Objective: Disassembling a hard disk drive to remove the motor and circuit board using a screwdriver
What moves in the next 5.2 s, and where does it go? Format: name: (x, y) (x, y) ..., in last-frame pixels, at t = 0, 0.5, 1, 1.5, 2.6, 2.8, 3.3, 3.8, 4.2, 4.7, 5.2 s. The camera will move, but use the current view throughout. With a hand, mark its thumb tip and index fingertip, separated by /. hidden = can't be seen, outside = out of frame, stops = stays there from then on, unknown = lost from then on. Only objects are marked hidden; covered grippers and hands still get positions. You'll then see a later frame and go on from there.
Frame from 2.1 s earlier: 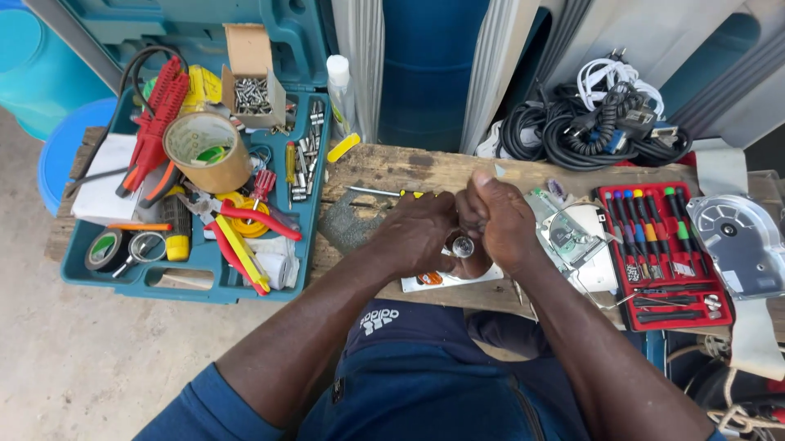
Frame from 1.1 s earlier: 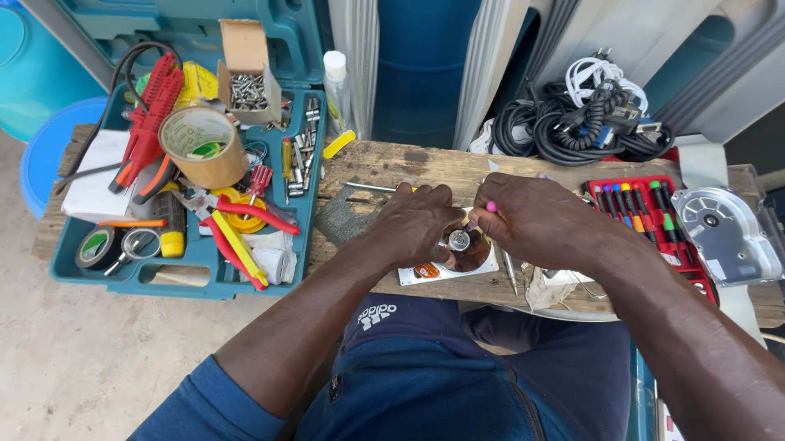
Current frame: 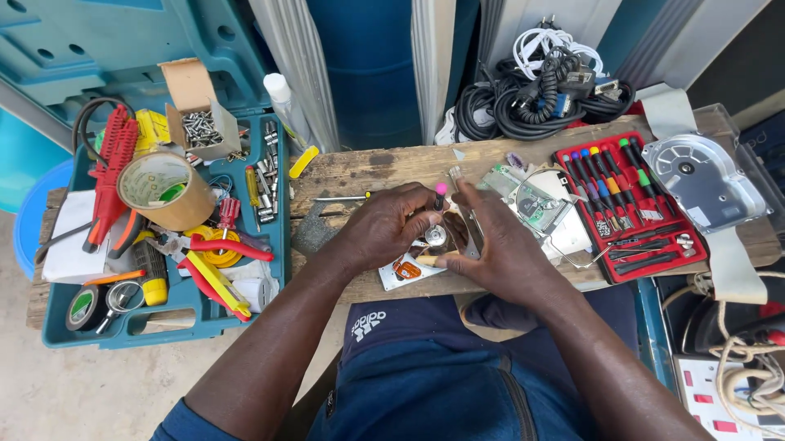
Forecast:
pink and black precision screwdriver: (439, 200) (440, 202) (442, 199) (448, 197) (428, 204) (420, 203) (413, 208) (415, 207) (441, 197) (462, 200) (498, 217)
left hand: (438, 212)/(440, 210) (439, 213)/(442, 209) (448, 216)/(433, 208) (455, 222)/(431, 212) (446, 223)/(420, 213) (447, 209)/(418, 205) (453, 214)/(412, 208) (457, 212)/(404, 216) (450, 211)/(440, 193) (429, 202)/(436, 194) (426, 232)/(423, 232)
right hand: (442, 264)/(462, 177) (430, 275)/(442, 200) (430, 274)/(444, 194) (434, 198)/(444, 190) (421, 277)/(442, 193) (414, 277)/(446, 218) (412, 277)/(449, 210) (426, 236)/(439, 230) (428, 224)/(441, 237) (451, 230)/(447, 220) (471, 234)/(465, 224)

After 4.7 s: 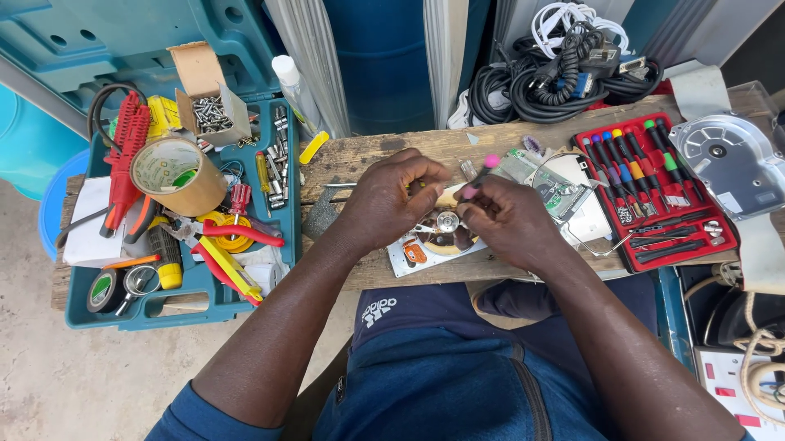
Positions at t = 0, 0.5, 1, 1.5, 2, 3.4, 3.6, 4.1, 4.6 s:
pink and black precision screwdriver: (475, 185) (512, 202) (520, 210) (480, 192) (467, 192) (463, 195) stops
left hand: (441, 186)/(448, 178) (438, 218)/(435, 218) (445, 219)/(440, 210) (434, 220)/(435, 220) stops
right hand: (463, 215)/(459, 206) (484, 220)/(478, 210) (492, 206)/(482, 209) (473, 187)/(466, 196) (448, 193)/(447, 198) (451, 198)/(453, 163) (445, 198)/(444, 180) (459, 187)/(463, 184) (451, 203)/(456, 189)

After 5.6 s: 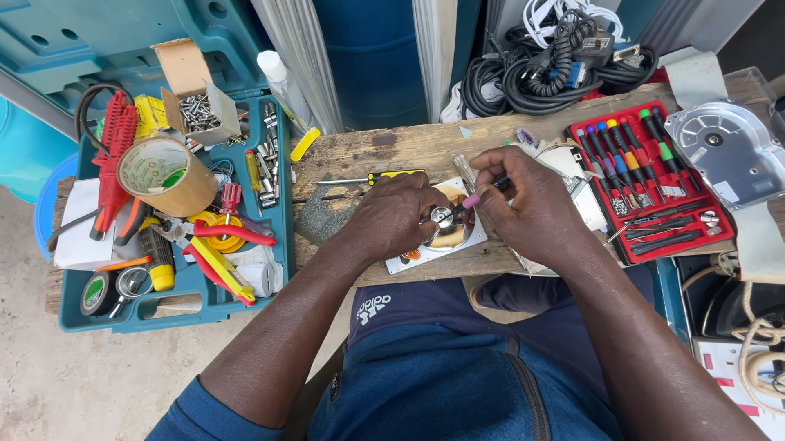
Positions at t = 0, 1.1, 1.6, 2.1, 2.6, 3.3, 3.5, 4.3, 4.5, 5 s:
pink and black precision screwdriver: (481, 195) (506, 202) (507, 203) (502, 206) (501, 204) (501, 207) (497, 207) (487, 202) (476, 202) (468, 201)
right hand: (487, 189)/(475, 166) (525, 192)/(521, 178) (529, 192)/(524, 179) (524, 197)/(518, 185) (520, 196)/(515, 185) (526, 194)/(519, 182) (517, 195)/(513, 178) (489, 183)/(490, 166) (472, 185)/(476, 169) (458, 186)/(463, 175)

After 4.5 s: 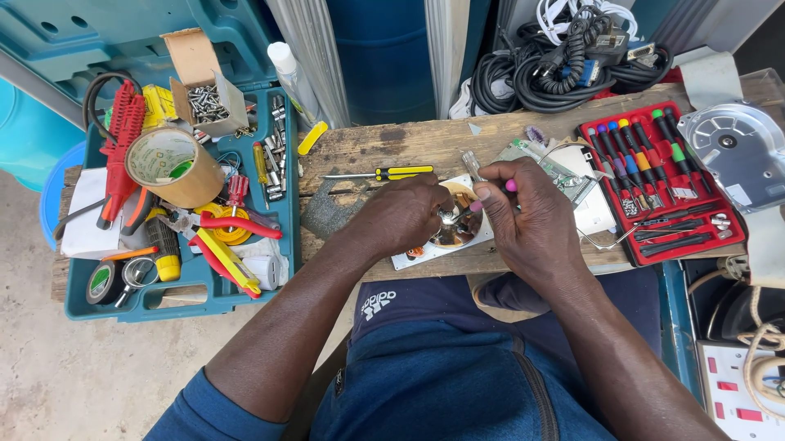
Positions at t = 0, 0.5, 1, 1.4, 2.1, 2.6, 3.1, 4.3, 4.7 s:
pink and black precision screwdriver: (486, 200) (477, 199) (470, 193) hidden hidden hidden hidden (657, 179) (758, 196)
left hand: (433, 218)/(444, 208) (439, 220)/(445, 210) (439, 219)/(435, 211) (440, 220)/(439, 208) (440, 222)/(443, 213) (437, 221)/(437, 208) (440, 221)/(445, 214) (466, 213)/(467, 216) (629, 199)/(618, 208)
right hand: (482, 182)/(486, 167) (468, 183)/(473, 172) (446, 194)/(453, 176) (448, 193)/(442, 173) (457, 186)/(455, 175) (451, 204)/(423, 186) (450, 188)/(462, 170) (683, 171)/(684, 164) outside/(777, 214)

